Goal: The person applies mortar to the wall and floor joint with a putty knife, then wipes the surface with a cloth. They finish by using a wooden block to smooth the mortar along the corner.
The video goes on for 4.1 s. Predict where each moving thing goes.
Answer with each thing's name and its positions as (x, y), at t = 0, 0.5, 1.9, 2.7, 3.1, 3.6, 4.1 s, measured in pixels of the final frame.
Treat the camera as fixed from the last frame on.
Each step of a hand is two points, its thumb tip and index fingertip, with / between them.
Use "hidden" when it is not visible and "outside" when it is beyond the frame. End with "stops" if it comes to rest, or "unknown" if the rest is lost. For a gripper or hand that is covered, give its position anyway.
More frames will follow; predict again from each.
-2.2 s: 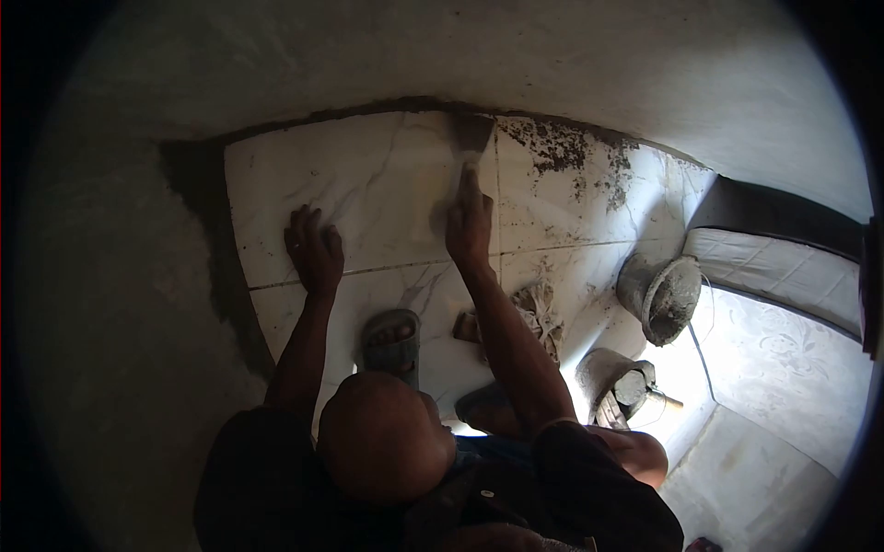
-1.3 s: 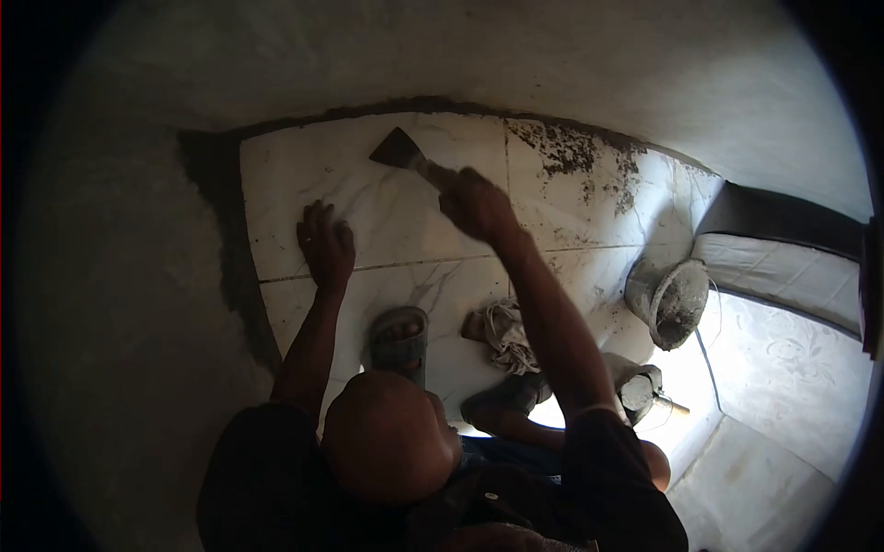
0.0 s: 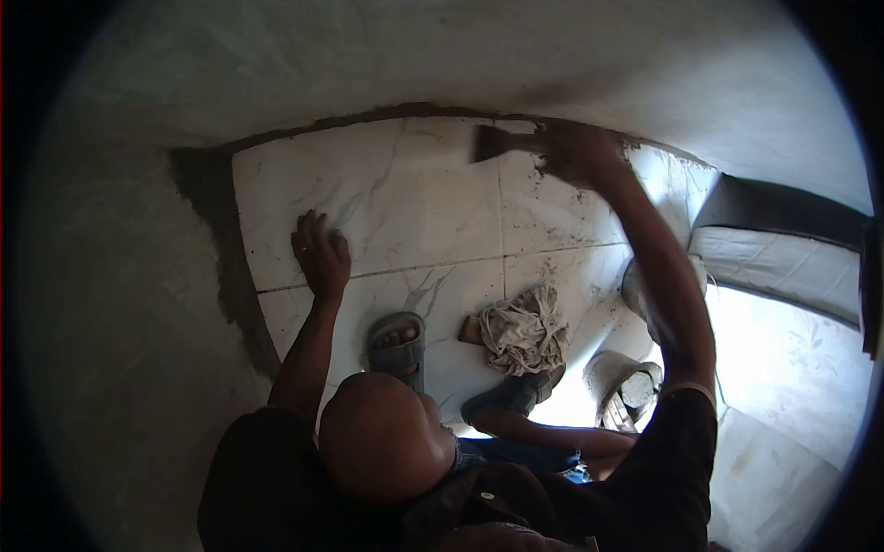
putty knife with pale handle: (515, 142) (544, 157) (579, 185) (567, 238) (609, 279) (552, 249) (571, 238)
crumpled dirty white cloth: (524, 331) (524, 331) (524, 331) (524, 331) (532, 329) (353, 196) (342, 200)
flat wooden block: (471, 330) (471, 330) (471, 330) (471, 330) (471, 330) (471, 330) (496, 338)
left hand: (336, 231)/(322, 212) (337, 230)/(323, 212) (336, 231)/(323, 213) (363, 239)/(354, 217) (521, 355)/(543, 351) (339, 206)/(343, 173) (476, 339)/(487, 331)
right hand: (552, 150)/(517, 134) (581, 165)/(548, 152) (601, 227)/(582, 196) (597, 223)/(575, 223) (620, 314)/(615, 278) (545, 298)/(557, 268) (574, 271)/(576, 245)

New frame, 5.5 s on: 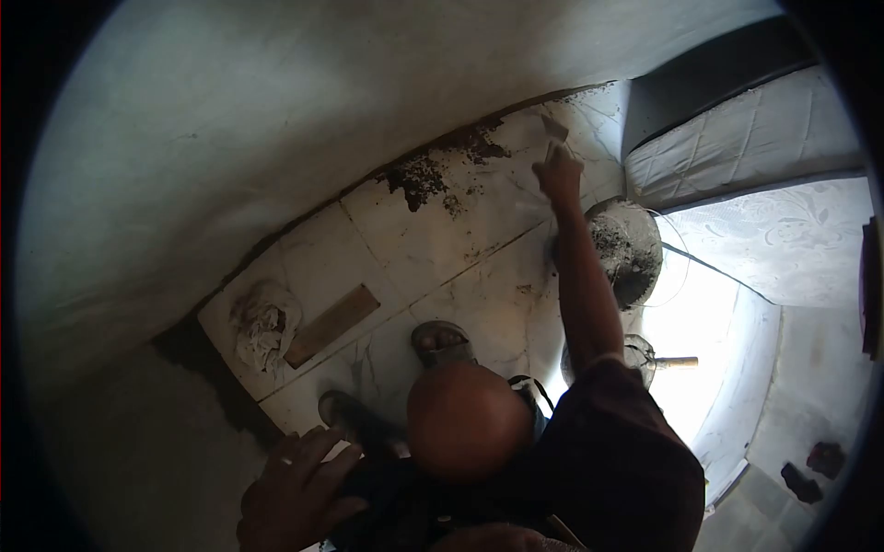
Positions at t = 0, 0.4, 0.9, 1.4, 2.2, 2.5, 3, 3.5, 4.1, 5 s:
putty knife with pale handle: (555, 141) (508, 144) (504, 142) (495, 142) (528, 135) (488, 173) (475, 163) (513, 181) (437, 170) (446, 181)
left hand: (358, 500)/(344, 443) (323, 469)/(310, 414) (315, 471)/(303, 417) (311, 481)/(300, 429) (311, 484)/(305, 437) (307, 476)/(298, 428) (308, 481)/(300, 429) (304, 489)/(294, 435) (308, 485)/(301, 436) (303, 482)/(295, 433)
right hand: (535, 163)/(551, 147) (511, 149)/(520, 141) (501, 155)/(510, 144) (482, 161)/(485, 150) (513, 147)/(524, 161) (500, 177)/(513, 176) (483, 156)/(495, 172) (499, 185)/(509, 190) (432, 184)/(433, 168) (468, 218)/(457, 186)

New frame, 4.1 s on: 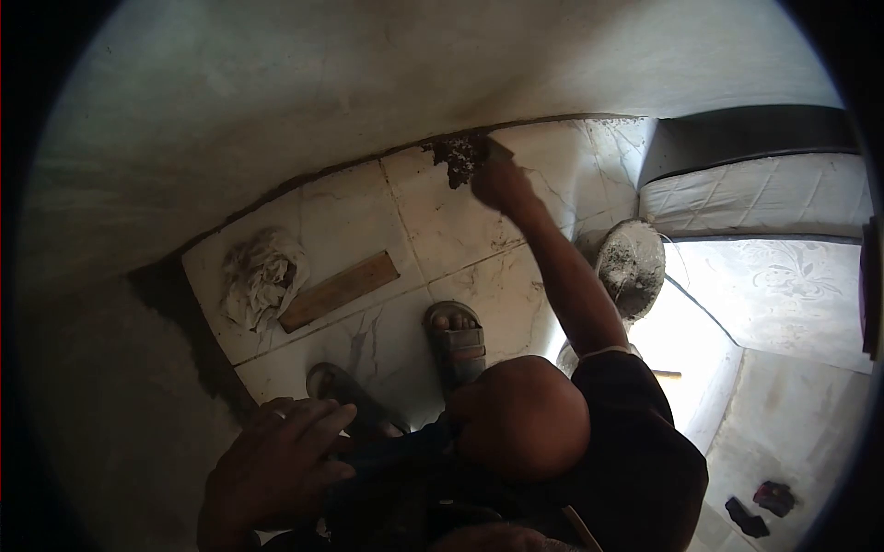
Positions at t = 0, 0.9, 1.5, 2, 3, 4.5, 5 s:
putty knife with pale handle: (497, 153) (495, 167) (515, 183) (602, 275) (470, 208) (531, 215) (479, 167)
right hand: (491, 165)/(492, 150) (508, 207)/(504, 175) (515, 235)/(525, 202) (581, 317)/(596, 287) (481, 254)/(476, 218) (545, 261)/(546, 224) (484, 196)/(491, 160)

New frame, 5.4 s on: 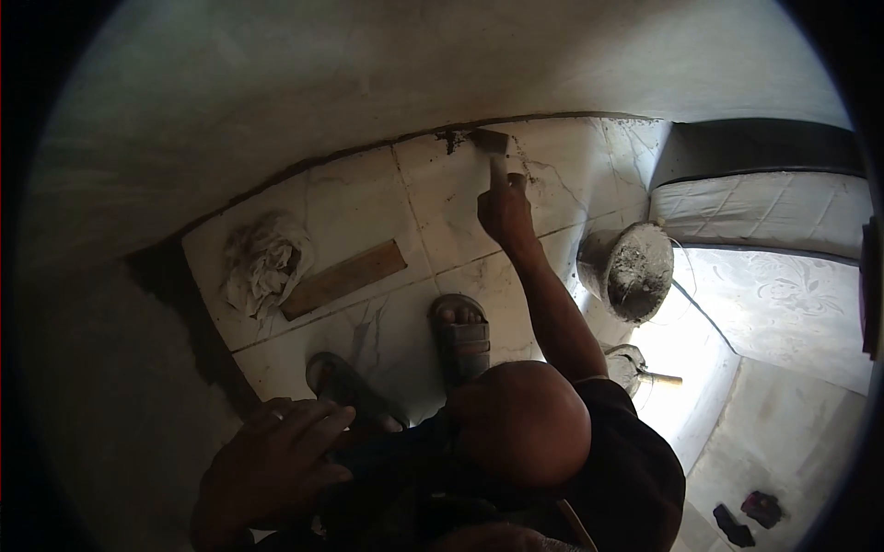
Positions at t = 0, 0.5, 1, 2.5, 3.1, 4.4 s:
putty knife with pale handle: (496, 157) (495, 159) (490, 158) (459, 157) (534, 183) (526, 154)
left hand: (347, 476)/(345, 413) (346, 477)/(341, 412) (344, 477)/(340, 412) (351, 470)/(351, 403) (340, 462)/(339, 397) (348, 456)/(341, 393)
right hand: (494, 190)/(505, 154) (489, 193)/(498, 153) (495, 193)/(496, 153) (512, 165)/(477, 150) (566, 228)/(554, 196) (531, 197)/(532, 165)

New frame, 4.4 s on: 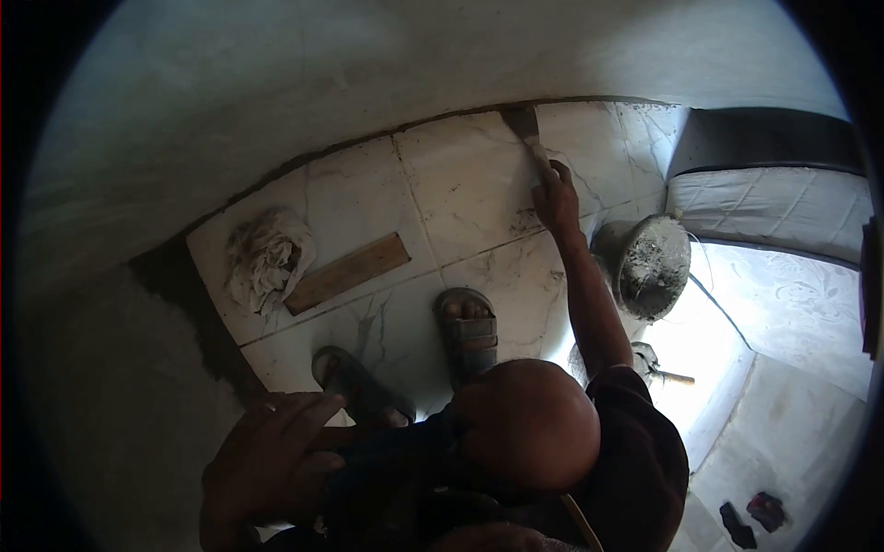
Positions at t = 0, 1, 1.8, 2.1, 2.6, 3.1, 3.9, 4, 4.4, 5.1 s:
putty knife with pale handle: (532, 142) (658, 276) (629, 312) (629, 312) (629, 312) hidden hidden hidden hidden hidden
crumpled dirty white cloth: (269, 259) (269, 259) (269, 259) (269, 259) (287, 275) (343, 306) stops
flat wooden block: (348, 272) (348, 272) (348, 272) (343, 276) (384, 259) (278, 265) (194, 291) (205, 279) (246, 192) (226, 197)
left hand: (337, 463)/(330, 400) (352, 464)/(352, 399) (352, 469)/(349, 415) (300, 438)/(286, 383) (329, 296)/(309, 257) (253, 320)/(276, 274) (177, 280)/(191, 265) (187, 263)/(194, 257) (208, 226)/(213, 232) (187, 232)/(192, 234)
right hand: (540, 186)/(540, 153) (633, 318)/(645, 291) (467, 276)/(459, 248) (383, 280)/(358, 260) (427, 277)/(397, 275) (330, 310)/(280, 286) (220, 361)/(180, 361) (224, 383)/(178, 384) (248, 397)/(206, 373) (244, 361)/(214, 344)

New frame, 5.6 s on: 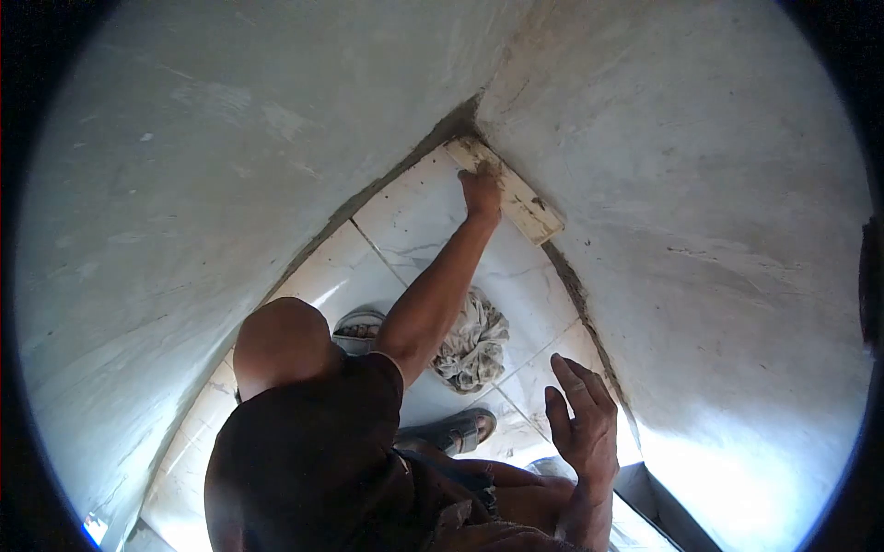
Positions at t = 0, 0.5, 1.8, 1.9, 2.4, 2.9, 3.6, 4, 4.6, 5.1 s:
flat wooden block: (507, 190) (512, 195) (516, 191) (520, 191) (504, 179) (532, 188) (503, 154) (507, 170) (489, 161) (487, 163)
left hand: (494, 165)/(484, 164) (491, 167)/(478, 167) (494, 156)/(490, 149) (495, 150)/(493, 144) (474, 148)/(491, 141) (495, 142)/(512, 138) (481, 132)/(499, 126) (483, 131)/(501, 127) (497, 140)/(481, 139) (491, 144)/(471, 146)
right hand: (554, 388)/(558, 356) (561, 393)/(567, 361) (566, 402)/(573, 370) (566, 403)/(573, 370) (572, 401)/(578, 371) (571, 398)/(577, 369) (567, 400)/(572, 368) (565, 396)/(570, 365) (553, 392)/(556, 361) (558, 396)/(561, 366)

